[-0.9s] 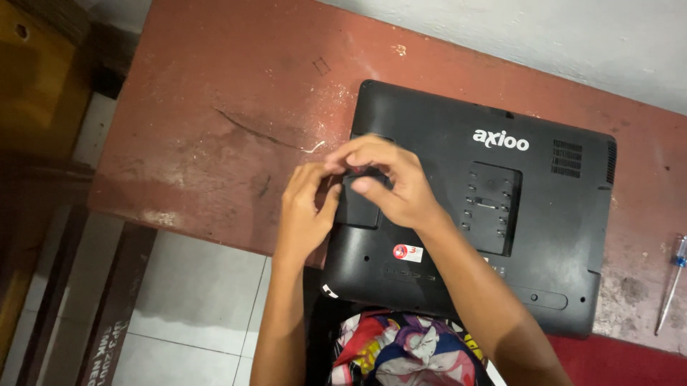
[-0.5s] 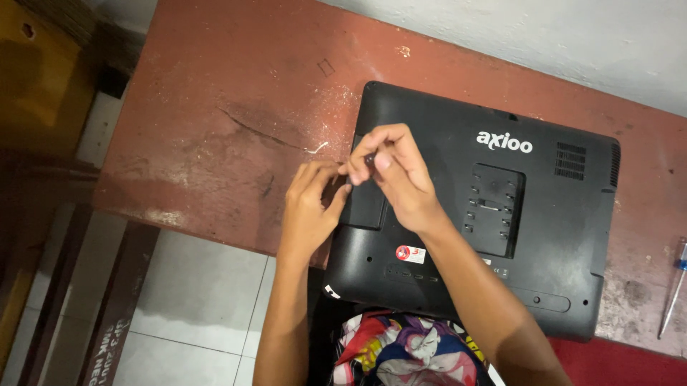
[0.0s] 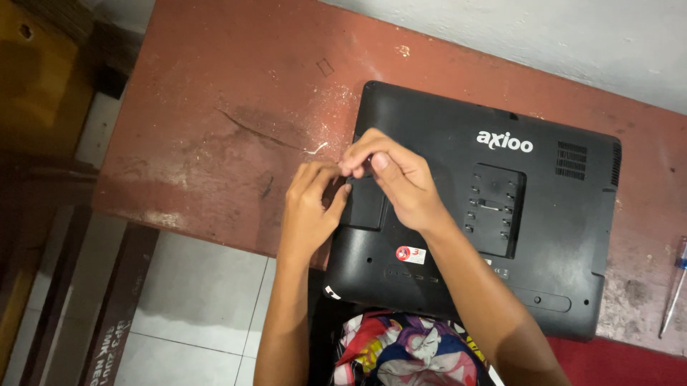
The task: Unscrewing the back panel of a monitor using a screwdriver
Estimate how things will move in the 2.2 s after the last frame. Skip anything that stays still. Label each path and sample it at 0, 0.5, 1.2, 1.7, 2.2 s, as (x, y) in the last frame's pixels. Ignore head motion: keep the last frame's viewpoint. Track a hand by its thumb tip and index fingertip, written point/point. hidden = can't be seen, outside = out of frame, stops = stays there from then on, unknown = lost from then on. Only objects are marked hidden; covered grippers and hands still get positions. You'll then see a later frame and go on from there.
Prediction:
right hand: (374, 155)/(347, 164) (371, 159)/(347, 164) (372, 158)/(340, 149) (361, 169)/(355, 168) (371, 159)/(354, 152)

